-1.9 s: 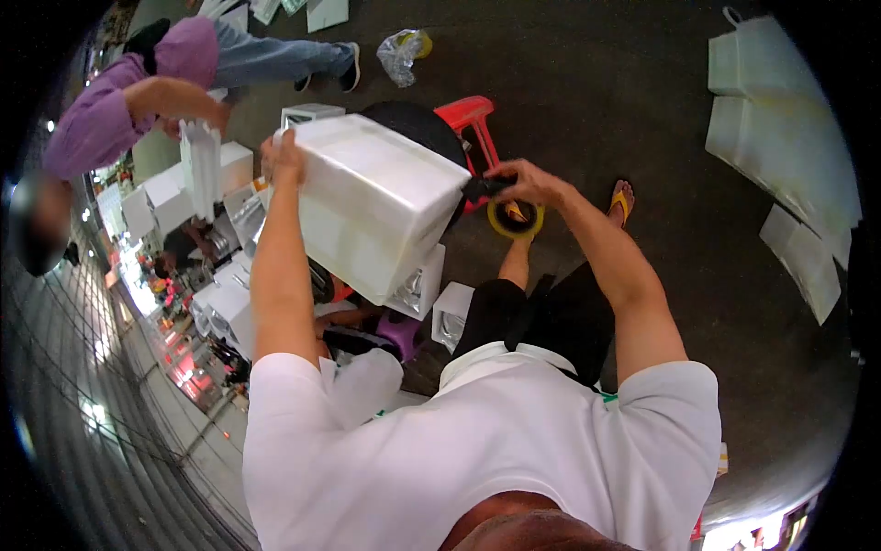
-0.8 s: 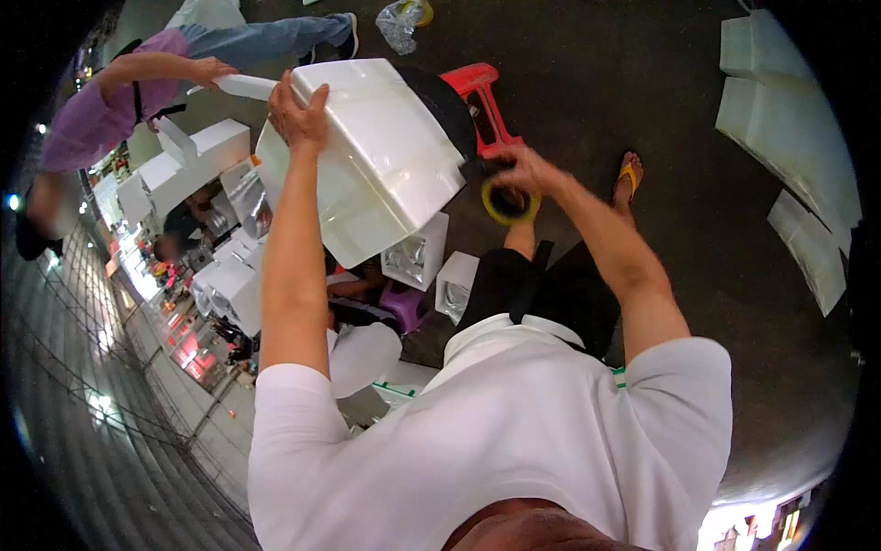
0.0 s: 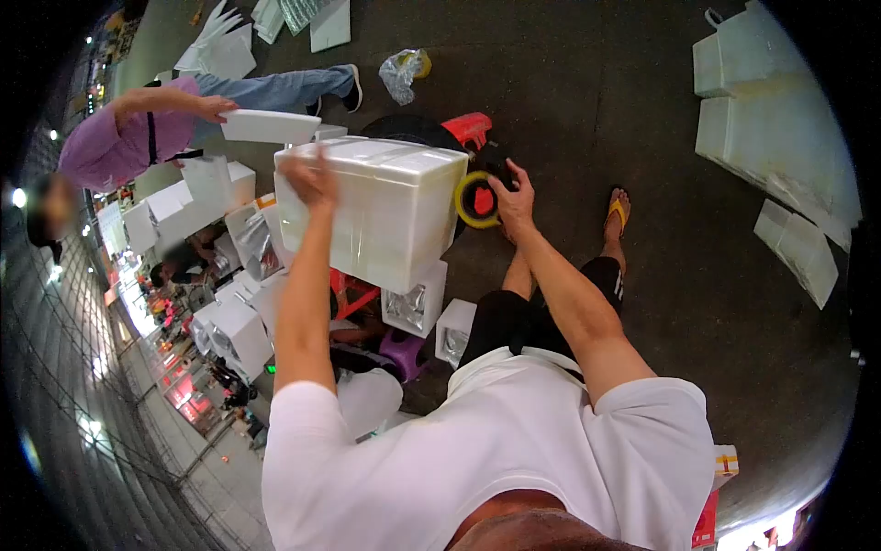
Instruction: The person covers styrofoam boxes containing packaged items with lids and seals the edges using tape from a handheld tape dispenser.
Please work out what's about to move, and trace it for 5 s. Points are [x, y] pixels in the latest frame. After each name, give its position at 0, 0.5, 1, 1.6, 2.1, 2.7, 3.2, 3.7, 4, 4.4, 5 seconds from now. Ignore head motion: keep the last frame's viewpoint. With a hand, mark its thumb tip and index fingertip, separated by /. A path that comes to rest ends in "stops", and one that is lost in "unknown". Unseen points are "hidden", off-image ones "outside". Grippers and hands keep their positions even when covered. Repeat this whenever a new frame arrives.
tape dispenser with yellow roll: [480, 196] [502, 182] [437, 167] [456, 172] [463, 176] [508, 288] [489, 297] [440, 166] [451, 96] [395, 140] [772, 171]
taped white styrofoam box: [372, 209] [362, 216] [364, 208] [371, 205] [358, 201] [363, 197] [364, 204] [360, 198] [365, 187] [369, 199] [635, 165]
left hand: [327, 146]/[301, 145] [417, 189]/[389, 149] [381, 178]/[339, 144] [423, 229]/[401, 183] [386, 127]/[336, 110] [360, 158]/[311, 148] [312, 156]/[289, 181] [308, 157]/[294, 191] [295, 211]/[279, 211] [281, 233]/[303, 220] [477, 138]/[501, 131]
right hand: [490, 176]/[504, 161] [478, 170]/[462, 149] [422, 154]/[420, 133] [443, 155]/[439, 134] [435, 145]/[432, 125] [496, 277]/[486, 249] [467, 283]/[462, 224] [448, 150]/[479, 126] [473, 85]/[461, 89] [402, 119]/[397, 123] [796, 174]/[778, 160]

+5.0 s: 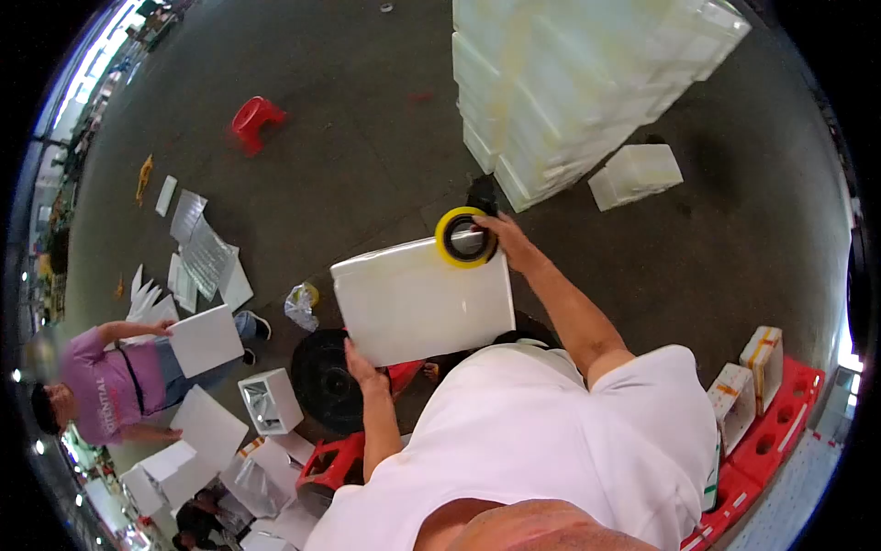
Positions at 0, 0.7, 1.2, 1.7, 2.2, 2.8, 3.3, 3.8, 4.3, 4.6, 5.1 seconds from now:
tape dispenser with yellow roll: [468, 233] [433, 114] [434, 118] [452, 152] [423, 144] [405, 248] [355, 448] [380, 453] [380, 453] [378, 470] [353, 492]
taped white styrofoam box: [424, 298] [429, 184] [439, 170] stops
white styrofoam box with foil packages: [399, 469] [399, 469] [399, 469] [399, 469] [399, 469] [399, 469] [399, 469] [392, 474] [392, 464] [390, 492] [348, 505]
left hand: [344, 341]/[357, 330] [365, 213]/[379, 214] [397, 182]/[407, 186] [424, 178]/[427, 187] [484, 318]/[493, 322] [483, 412]/[488, 408] [492, 487]/[496, 482] [417, 491]/[423, 496] [408, 488]/[409, 490] [405, 520]/[407, 520] [355, 540]/[353, 537]
right hand: [476, 218]/[472, 220] [435, 101]/[433, 109] [431, 109]/[436, 114] [448, 144]/[450, 152] [410, 143]/[417, 141] [392, 245]/[395, 247] [342, 454]/[350, 442] [369, 454]/[372, 444] [372, 453]/[377, 451] [369, 466]/[373, 464] [343, 493]/[343, 472]

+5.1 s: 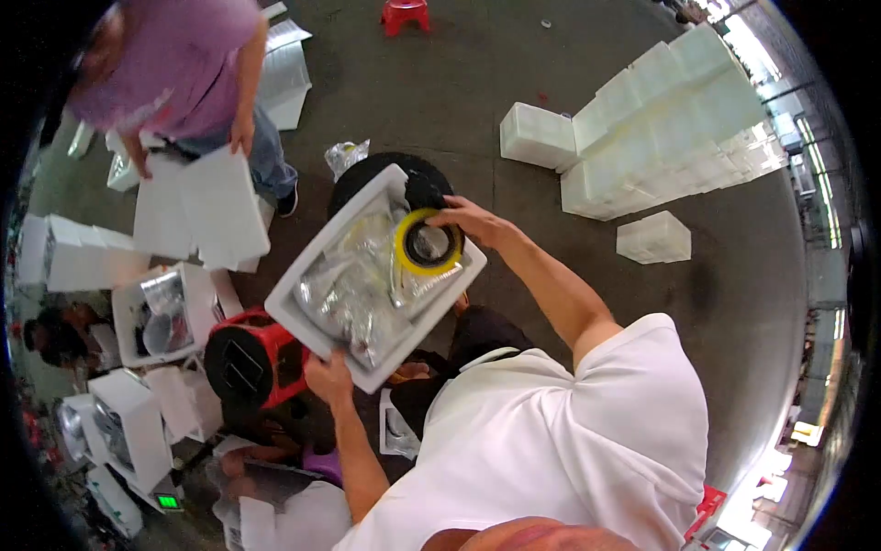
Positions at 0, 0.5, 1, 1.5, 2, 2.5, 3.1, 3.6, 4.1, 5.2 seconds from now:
tape dispenser with yellow roll: [428, 238] [457, 168] [532, 123] [585, 144] [621, 161] [476, 141] [482, 153] [469, 144] [493, 127] [516, 134]
white styrofoam box with foil packages: [374, 275] [396, 206] [408, 166] [408, 166] [408, 166] hidden hidden hidden hidden [474, 138]
white styrofoam lid: [227, 207] [227, 207] [417, 132] [499, 102] [542, 94] [416, 148] [414, 147] [423, 146] [453, 133] [469, 131]
left hand: [336, 348]/[326, 350] [350, 257]/[337, 260] [357, 154]/[350, 167] [395, 127]/[387, 128] [419, 165]/[400, 133] [380, 205]/[348, 210] [402, 197]/[369, 200] [421, 202]/[395, 201] [441, 190]/[409, 181] [513, 157]/[504, 125]
right hand: [431, 220]/[432, 206] [467, 150]/[462, 154] [549, 111]/[535, 112] [601, 132]/[588, 133] [639, 153]/[625, 151] [480, 121]/[477, 126] [487, 134]/[491, 140] [472, 133]/[468, 131] [497, 109]/[485, 115] [524, 119]/[524, 115]

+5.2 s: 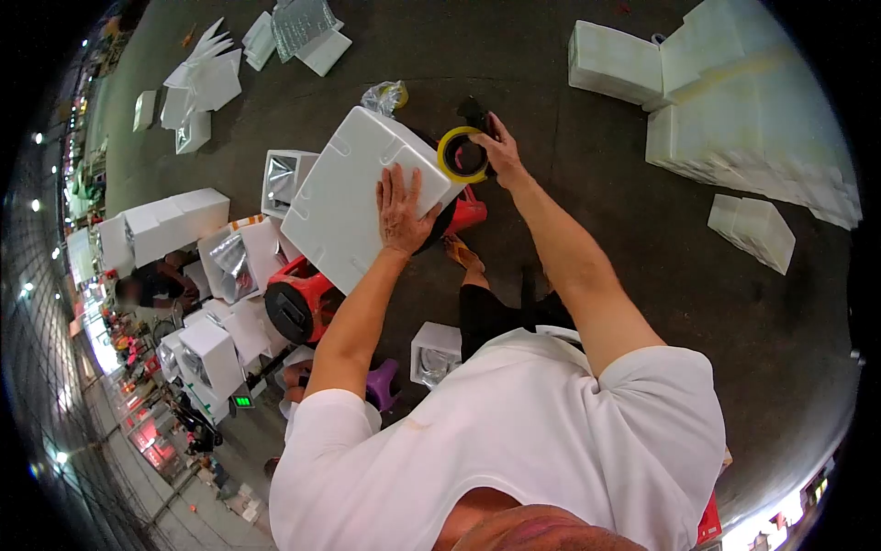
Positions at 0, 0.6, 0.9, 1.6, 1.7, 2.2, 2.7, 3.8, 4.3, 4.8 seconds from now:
tape dispenser with yellow roll: [467, 152] [491, 167] [496, 178] [414, 122] [413, 122] [484, 218] [475, 212] [444, 180] [498, 252] [467, 163]
white styrofoam box with foil packages: [379, 201] [375, 199] [375, 199] [376, 186] [374, 184] [365, 175] [359, 179] [355, 208] [372, 192] [371, 191]
white styrofoam lid: [366, 200] [368, 197] [368, 197] [356, 184] [357, 182] [358, 175] [347, 178] [349, 205] [363, 192] [363, 189]
left hand: [439, 206]/[418, 170] [437, 200]/[416, 164] [438, 199]/[417, 164] [406, 193]/[383, 167] unknown
right hand: [470, 134]/[491, 110] [494, 140]/[493, 122] [488, 155]/[484, 138] [397, 107]/[397, 91] [397, 106]/[395, 90] [476, 204]/[462, 180] [461, 197]/[447, 172] [437, 157]/[434, 137] [488, 238]/[474, 213] [485, 150]/[508, 138]

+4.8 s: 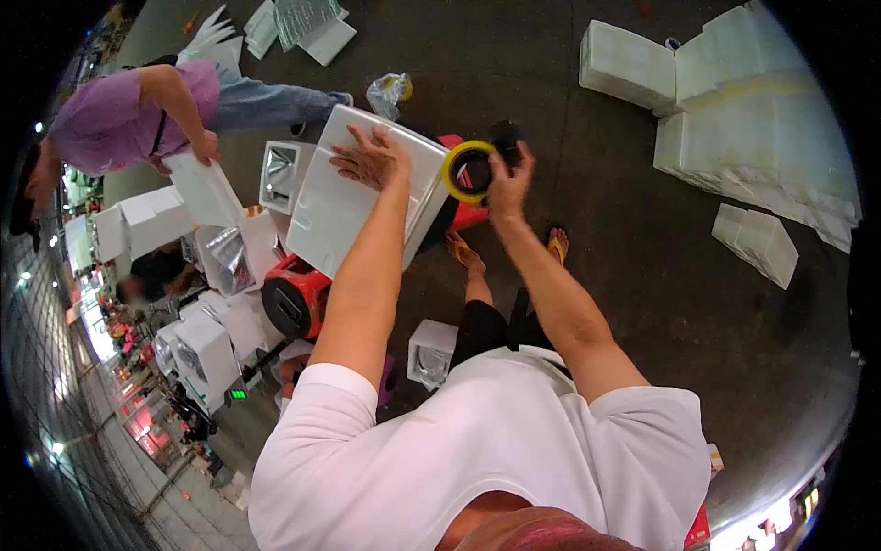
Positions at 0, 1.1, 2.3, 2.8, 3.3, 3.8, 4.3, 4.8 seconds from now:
tape dispenser with yellow roll: [475, 168] [449, 190] [462, 176] [514, 238] [522, 181] [480, 175] [484, 161] [496, 219]
white styrofoam box with foil packages: [372, 196] [351, 184] [361, 223] [367, 211] [385, 198] [381, 182] [389, 182] [379, 177]
white styrofoam lid: [363, 193] [341, 184] [349, 222] [353, 211] [364, 202] [365, 189] stops
left hand: [377, 129]/[348, 127] [384, 183]/[365, 156] [394, 192]/[362, 175] [397, 160]/[355, 155] [430, 203]/[401, 157] [427, 205]/[403, 156] [408, 160]/[369, 122] [365, 118]/[315, 128]
right hand: [494, 155]/[519, 143] [459, 174]/[476, 148] [483, 158]/[507, 146] [535, 222]/[543, 209] [521, 158]/[516, 142] [464, 164]/[450, 151] [469, 145]/[456, 129] [485, 212]/[470, 191]

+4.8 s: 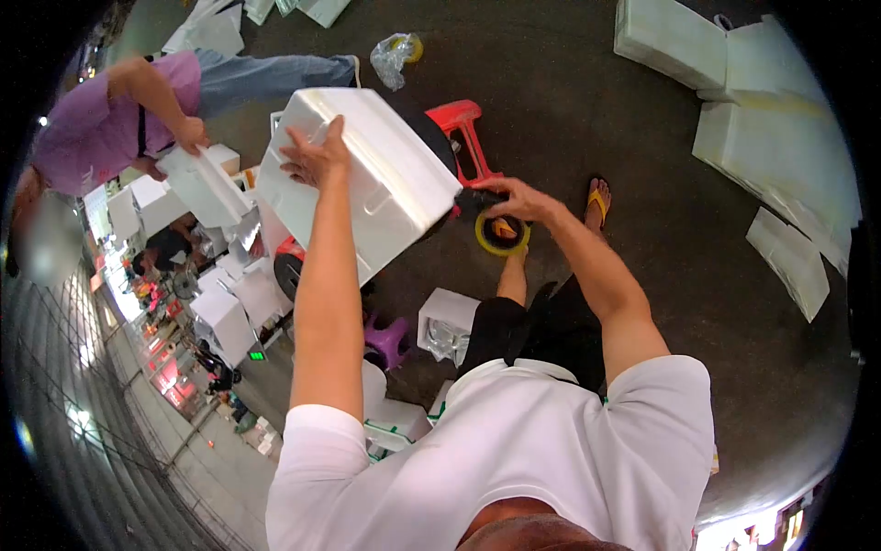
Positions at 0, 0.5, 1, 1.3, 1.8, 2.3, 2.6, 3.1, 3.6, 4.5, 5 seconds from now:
tape dispenser with yellow roll: [500, 226] [501, 213] [455, 179] [498, 249] [490, 174] [474, 196] [566, 209] [714, 229] [498, 110] [348, 72] [351, 78]
white styrofoam box with foil packages: [362, 182] [361, 176] [341, 194] [348, 200] [359, 210] [349, 214] [344, 220] [326, 228] [304, 227] [309, 202] [312, 204]
white styrofoam lid: [344, 189] [334, 184] [318, 198] [328, 205] [342, 216] [331, 224] [328, 226] [317, 230] [300, 229] [306, 203] [306, 205]
left hand: [340, 117]/[286, 131] [382, 127]/[321, 108] [352, 147]/[297, 133] unknown
right hand: [487, 218]/[471, 189] [485, 201]/[475, 171] [439, 167]/[434, 140] [488, 238]/[472, 211] [510, 165]/[533, 168] [490, 176]/[514, 185] [583, 190]/[573, 190] [740, 223]/[744, 225] [523, 91]/[505, 84] [350, 59]/[347, 79] [347, 66]/[355, 80]

